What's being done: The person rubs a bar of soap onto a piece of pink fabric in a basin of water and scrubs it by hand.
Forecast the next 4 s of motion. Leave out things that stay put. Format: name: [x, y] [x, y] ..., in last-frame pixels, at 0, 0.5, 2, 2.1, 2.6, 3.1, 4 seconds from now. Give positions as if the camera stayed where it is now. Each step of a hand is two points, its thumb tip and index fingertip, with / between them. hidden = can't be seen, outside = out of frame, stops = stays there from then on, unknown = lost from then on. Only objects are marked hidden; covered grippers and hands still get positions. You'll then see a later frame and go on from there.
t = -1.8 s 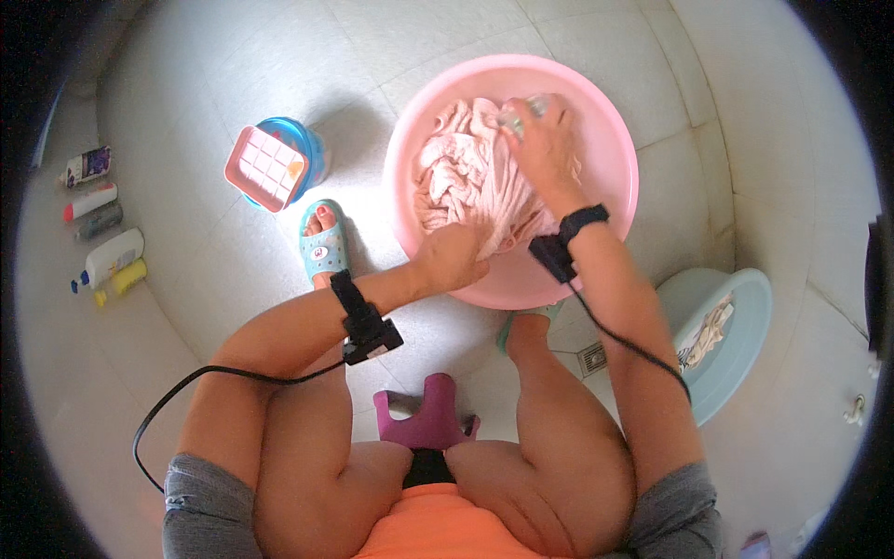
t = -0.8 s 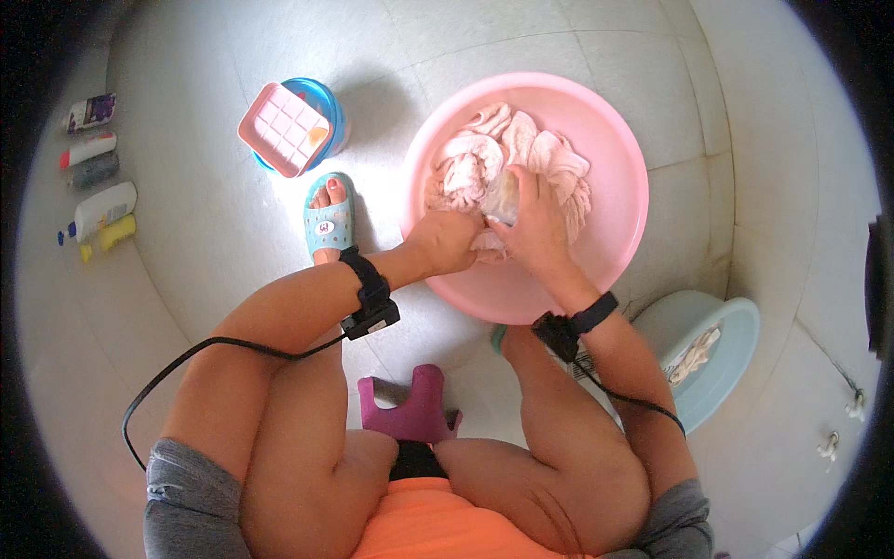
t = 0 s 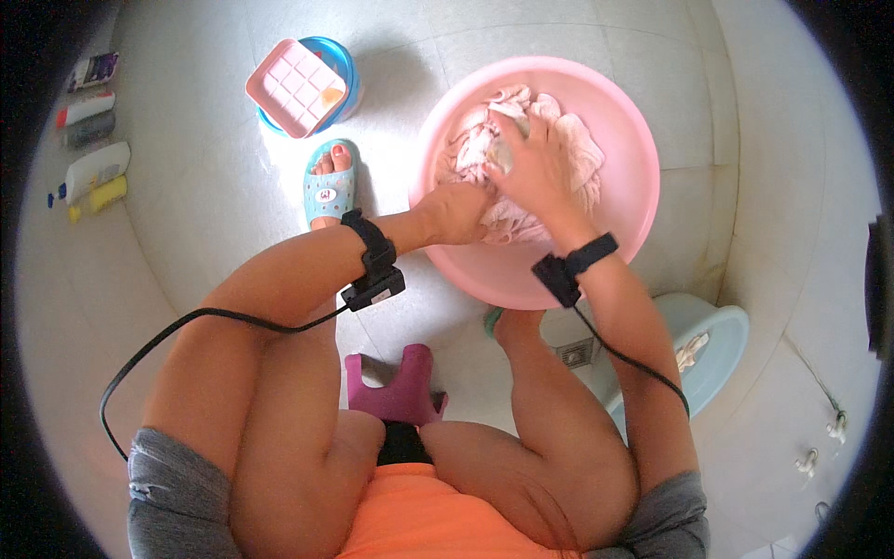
pink towel: [514, 165] [506, 163] [543, 173] [550, 174] [529, 162] [509, 154] [519, 151]
bar of soap in clear wrapper: [508, 143] [556, 172] [625, 208] [628, 210] [618, 169] [531, 169] [522, 194]
left hand: [486, 230]/[490, 198] [494, 242]/[480, 214] [545, 152]/[561, 153] [557, 152]/[578, 148] [501, 131]/[520, 142] [477, 138]/[500, 151] [481, 138]/[492, 147]
right hand: [493, 167]/[497, 119] [529, 181]/[539, 153] [666, 196]/[641, 169] [669, 196]/[645, 169] [566, 165]/[583, 135] [508, 176]/[526, 147] [511, 200]/[528, 175]

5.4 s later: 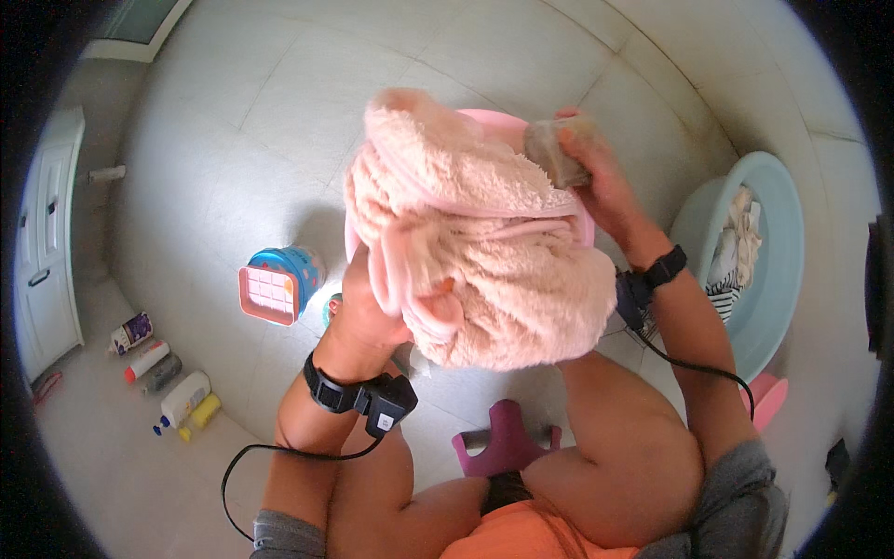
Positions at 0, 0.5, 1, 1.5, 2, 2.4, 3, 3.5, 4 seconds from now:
pink towel: [475, 238] [465, 204] [455, 225] [455, 235] [464, 229] [468, 226] [473, 222] [486, 213] [515, 240]
bar of soap in clear wrapper: [557, 150] [425, 238] [412, 212] [445, 197] [450, 201] [488, 186] [481, 204] [199, 333] [225, 342]
left hand: [429, 257]/[436, 203] [435, 276]/[434, 233] [433, 287]/[435, 249] [447, 276]/[447, 243] [448, 272]/[442, 241] [448, 278]/[430, 245] [453, 277]/[433, 244] [479, 247]/[444, 219] [485, 240]/[453, 212]
right hand: [564, 132]/[557, 118] [427, 261]/[416, 228] [416, 240]/[411, 208] [444, 209]/[444, 185] [453, 213]/[445, 184] [487, 200]/[479, 181] [478, 176]/[476, 172] [235, 278]/[237, 242] [269, 306]/[244, 281]

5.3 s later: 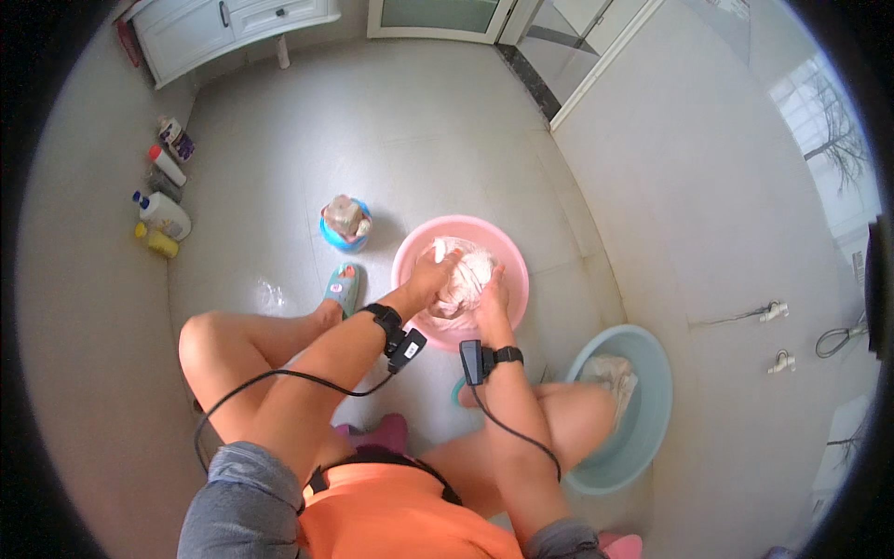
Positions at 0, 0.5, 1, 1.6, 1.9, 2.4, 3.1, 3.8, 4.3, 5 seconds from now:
pink towel: [460, 279] [456, 286] [437, 293] [422, 301] [423, 305] [422, 305] [446, 295] [422, 302] [423, 304] [437, 303]
left hand: [449, 251]/[449, 253] [442, 288]/[446, 286] [428, 254]/[440, 257] [443, 273]/[454, 280] [457, 285]/[462, 294] [447, 294]/[463, 315] [442, 263]/[456, 259] [446, 292]/[460, 301] [441, 289]/[452, 310] [449, 270]/[463, 272]
right hand: [484, 263]/[468, 261] [449, 320]/[455, 301] [412, 358]/[413, 351] [463, 289]/[469, 286] [470, 281]/[474, 288] [460, 297]/[461, 307] [503, 278]/[498, 277] [455, 274]/[460, 291] [458, 285]/[459, 301] [474, 283]/[476, 279]

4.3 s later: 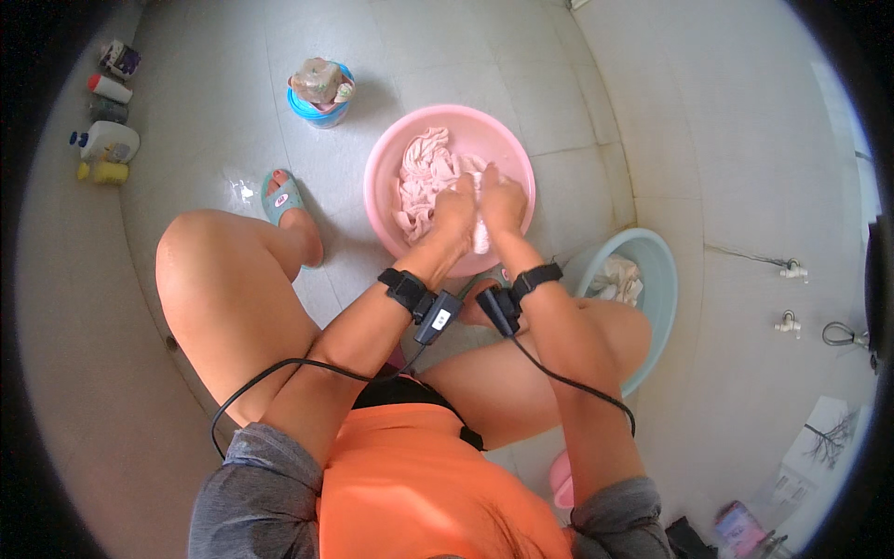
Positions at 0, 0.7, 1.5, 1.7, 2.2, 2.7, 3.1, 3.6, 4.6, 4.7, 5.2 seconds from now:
pink towel: [436, 186] [458, 188] [431, 182] [443, 188] [440, 188] [489, 170] [526, 151] [478, 176] [486, 159] [488, 160] [494, 128]
left hand: [461, 170]/[470, 195] [479, 148]/[496, 153] [455, 169]/[459, 177] [483, 186]/[486, 196] [473, 177]/[483, 200] [503, 148]/[492, 138] [587, 81]/[588, 79] [520, 47]/[536, 77] [546, 64]/[546, 96] [558, 90]/[542, 117] [552, 14]/[553, 37]
right hand: [482, 166]/[479, 185] [507, 167]/[508, 162] [461, 181]/[472, 178] [500, 178]/[508, 179] [492, 182]/[489, 180] [590, 104]/[572, 96] [722, 78]/[690, 50] [537, 52]/[523, 73] [563, 49]/[550, 73] [565, 42]/[550, 67] [519, 124]/[502, 120]

